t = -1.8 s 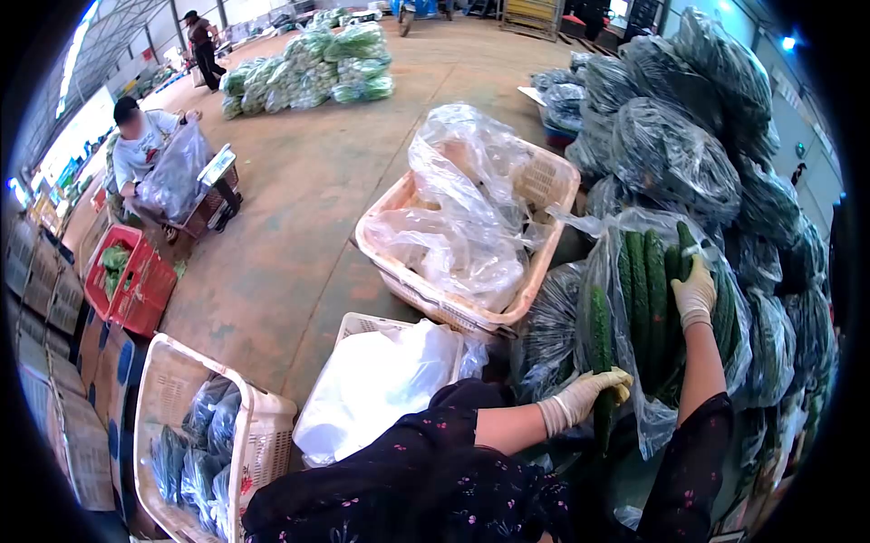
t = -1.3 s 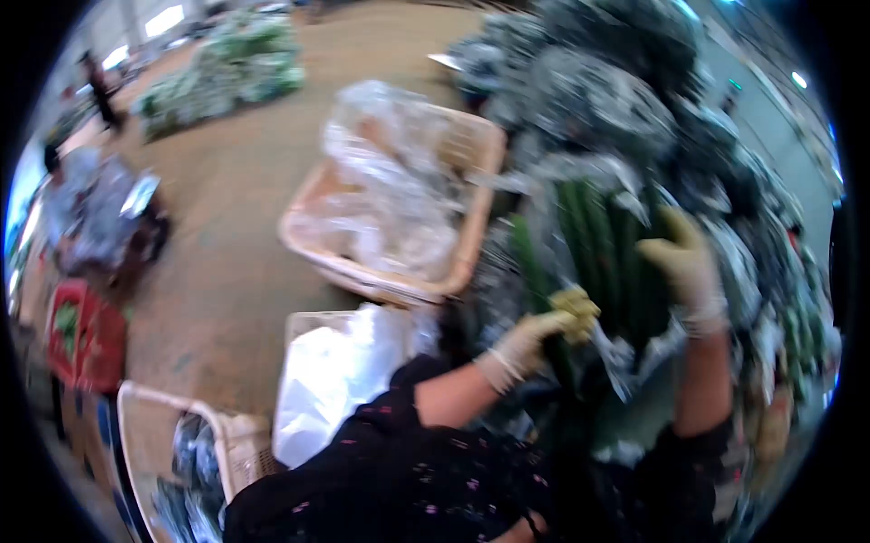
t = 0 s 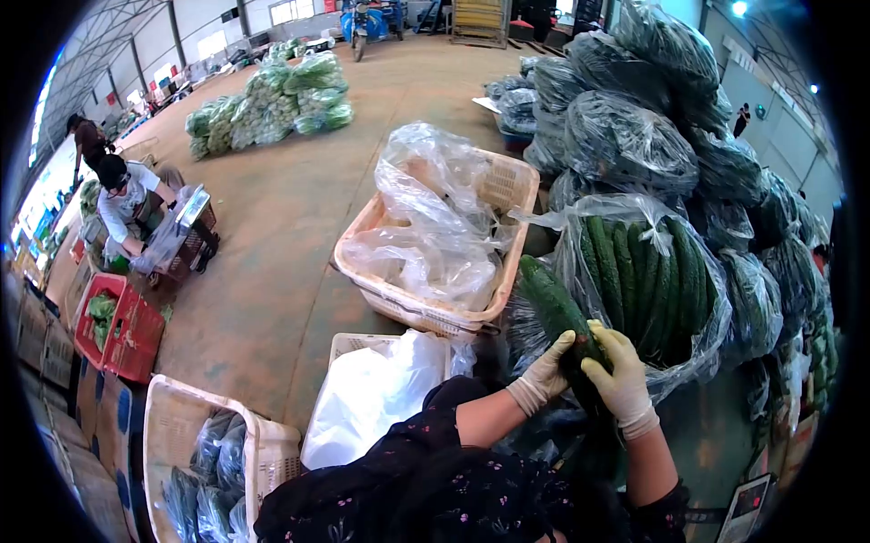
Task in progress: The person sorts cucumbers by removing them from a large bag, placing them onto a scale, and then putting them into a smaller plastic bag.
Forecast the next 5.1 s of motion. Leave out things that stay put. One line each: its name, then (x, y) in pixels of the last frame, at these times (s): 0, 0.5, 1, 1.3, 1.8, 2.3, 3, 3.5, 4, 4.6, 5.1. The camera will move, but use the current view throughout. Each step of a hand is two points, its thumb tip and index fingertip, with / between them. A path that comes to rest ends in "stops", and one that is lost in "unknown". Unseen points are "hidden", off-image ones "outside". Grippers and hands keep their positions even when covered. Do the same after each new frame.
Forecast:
bunch of green cucumbers: (571, 337) (614, 345) (726, 459) hidden outside outside outside outside outside hidden hidden
curved green cucumber: hidden hidden hidden hidden hidden hidden hidden hidden hidden outside (713, 538)
small clear plastic bag of cucumbers: hidden (650, 520) (650, 520) (650, 520) (651, 533) outside outside outside (623, 541) outside outside
left hand: (568, 329)/(587, 325) (620, 389)/(621, 368) (719, 478)/(732, 430) (700, 488)/(688, 476) (677, 496)/(671, 502) (718, 506)/(710, 512) (724, 497)/(713, 505) (678, 513)/(678, 507) (693, 502)/(684, 505) (678, 506)/(676, 499) (693, 527)/(691, 517)
right hand: (587, 366)/(599, 326) (594, 413)/(610, 367) (704, 484)/(710, 443) unknown

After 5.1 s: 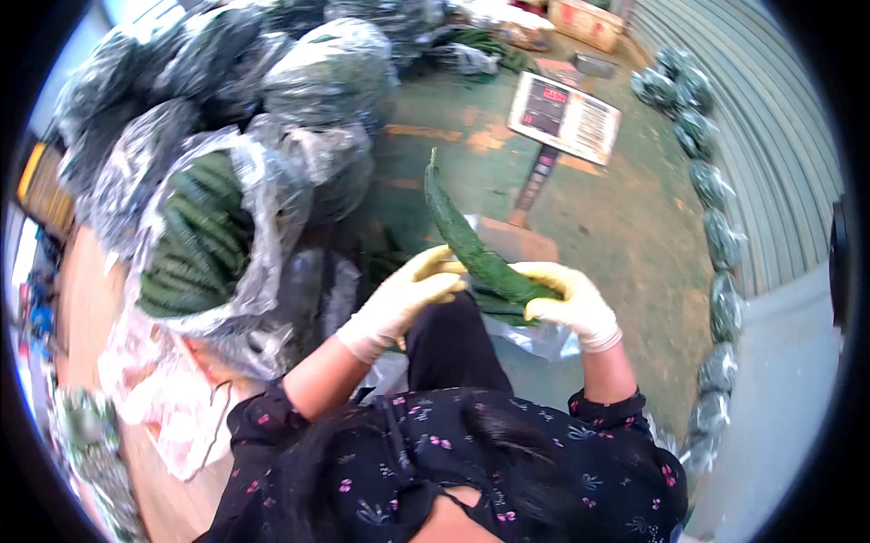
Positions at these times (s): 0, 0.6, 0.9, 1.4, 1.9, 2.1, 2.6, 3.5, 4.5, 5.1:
curved green cucumber: (476, 252) (190, 308) (160, 289) (178, 283) hidden hidden hidden hidden hidden hidden
small clear plastic bag of cucumbers: (517, 310) (517, 310) (517, 310) (517, 310) (509, 278) (509, 270) outside hidden (393, 470) (364, 434)
left hand: (450, 269)/(455, 249) (201, 302)/(205, 274) (155, 275)/(157, 269) (372, 266)/(348, 240) (436, 223)/(440, 235) (396, 170)/(392, 184) unknown
right hand: (531, 308)/(515, 271) (508, 262)/(501, 236) (532, 259)/(530, 232) (570, 325)/(603, 274) (611, 268)/(610, 246) (653, 201)/(644, 166) unknown

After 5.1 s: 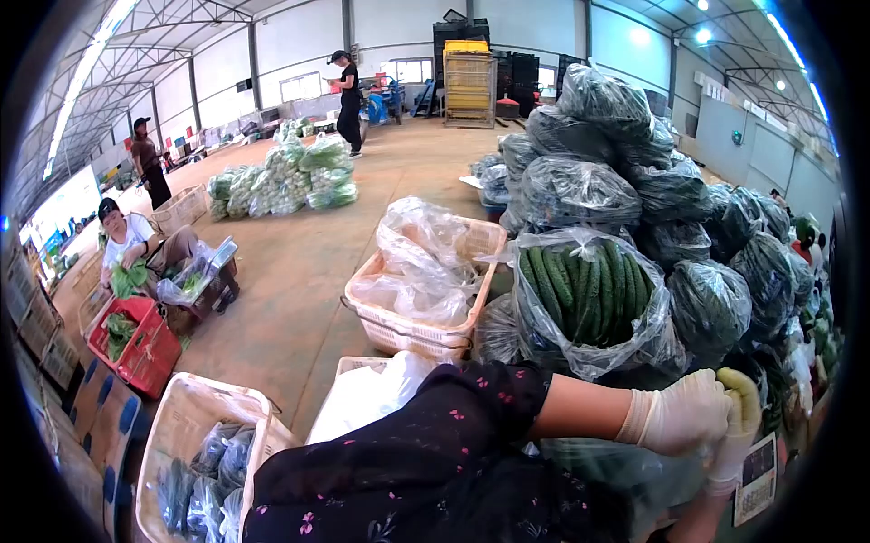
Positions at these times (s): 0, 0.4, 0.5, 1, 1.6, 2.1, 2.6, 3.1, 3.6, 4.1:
small clear plastic bag of cucumbers: (625, 475) (627, 484) (626, 484) (613, 475) (608, 479) (587, 472) (606, 451) (603, 495) outside outside
left hand: (696, 443)/(698, 430) (663, 456)/(661, 443) (619, 462)/(618, 453) (636, 413)/(631, 439) (660, 461)/(676, 444) (648, 458)/(659, 448) (595, 476)/(592, 472) (621, 483)/(629, 486) (635, 482)/(632, 483) (620, 518)/(622, 520)
right hand: (728, 394)/(728, 376) (738, 406)/(735, 392) (725, 433)/(724, 423) (714, 458)/(718, 447) (659, 454)/(671, 429) (680, 421)/(672, 412) (664, 472)/(666, 464) (611, 479)/(616, 471) outside outside

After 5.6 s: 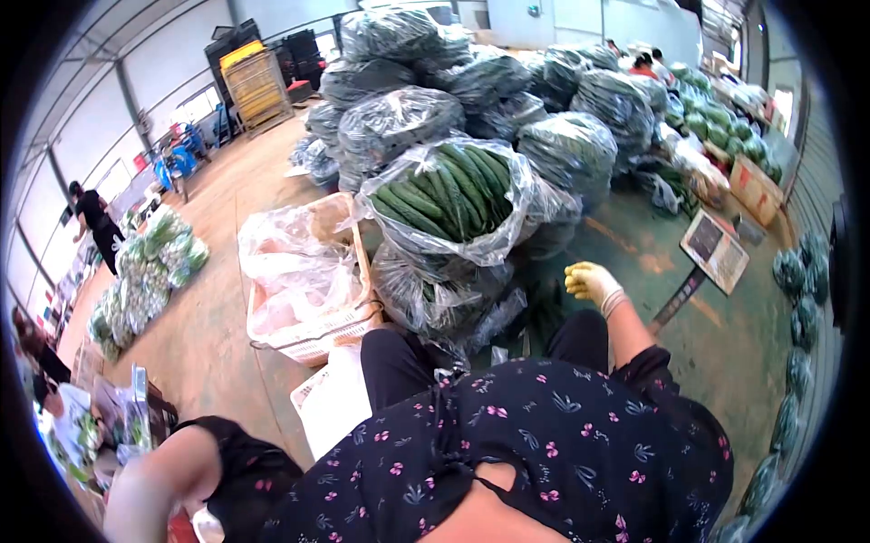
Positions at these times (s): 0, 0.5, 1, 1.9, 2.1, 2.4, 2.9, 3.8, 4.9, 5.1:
small clear plastic bag of cucumbers: hidden (477, 377) (481, 368) (476, 377) (475, 377) (485, 349) (487, 340) (494, 348) stops
long green cucumber: hidden hidden hidden hidden hidden hidden hidden (476, 173) (467, 187) (500, 252)
right hand: (573, 268)/(566, 268) (521, 335)/(517, 333) (504, 382)/(506, 363) (491, 389)/(495, 388) (507, 366)/(509, 370) (487, 360)/(478, 363) (537, 359)/(523, 335) (487, 245)/(486, 238) (490, 215)/(474, 209) (550, 283)/(537, 269)

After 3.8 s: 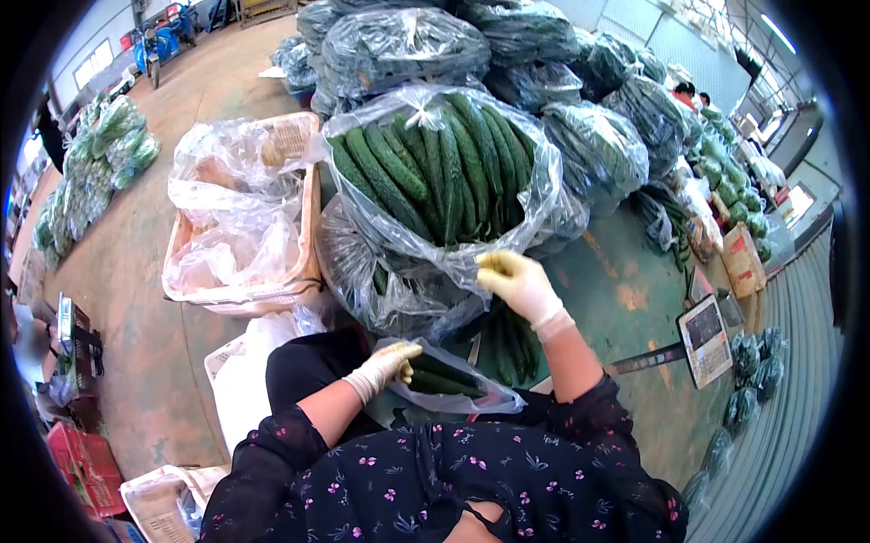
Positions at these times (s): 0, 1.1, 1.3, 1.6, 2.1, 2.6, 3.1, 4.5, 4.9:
small clear plastic bag of cucumbers: (446, 380) (444, 380) (442, 379) (441, 381) (422, 379) stops
long green cucumber: (500, 163) (492, 201) (504, 315) (445, 388) (427, 390) (427, 390) hidden hidden hidden
empty clear plastic bag: hidden hidden hidden hidden hidden hidden (274, 410) (256, 424) (236, 419)
left hand: (417, 343)/(415, 355) (423, 351)/(419, 350) (417, 341)/(410, 340) (421, 345)/(423, 357) (395, 337)/(388, 342) (361, 339)/(354, 320) (264, 407)/(244, 408) (220, 417)/(223, 421) (219, 414)/(222, 419)
right hand: (481, 273)/(481, 259) (510, 258)/(484, 224) (549, 364)/(536, 331) (469, 395)/(459, 371) (470, 419)/(470, 406) (478, 398)/(475, 380) (493, 384)/(488, 367) (462, 390)/(453, 370) (373, 407)/(354, 387)

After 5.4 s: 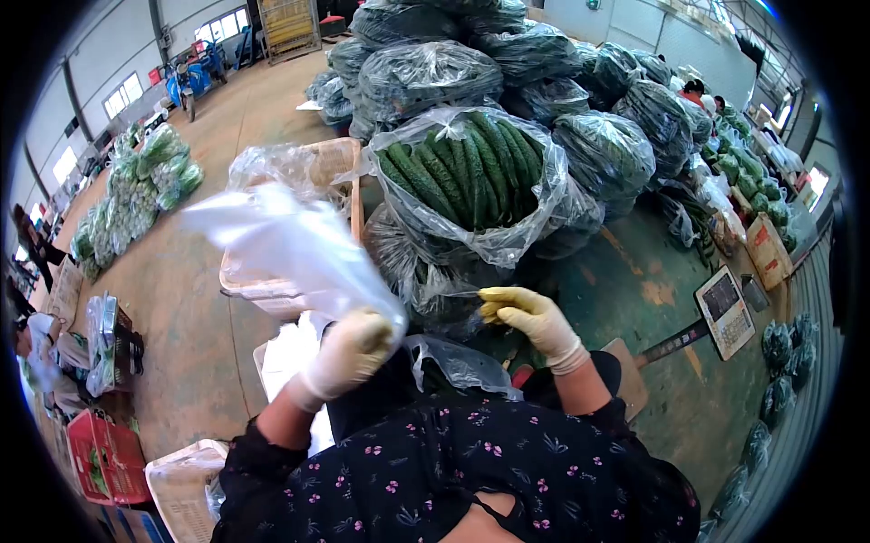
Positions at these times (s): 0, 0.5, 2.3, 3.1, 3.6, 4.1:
empty clear plastic bag: (302, 251) (445, 301) (453, 333) (437, 342) (434, 315) (416, 305)
left hand: (389, 341)/(382, 340) (435, 364)/(431, 363) (404, 325)/(419, 314) (434, 324)/(431, 330) (422, 308)/(431, 311) (355, 290)/(362, 285)
right hand: (502, 310)/(488, 290) (480, 284)/(474, 270) (457, 320)/(465, 315) (448, 331)/(454, 324) (447, 331)/(449, 311) (508, 278)/(513, 274)

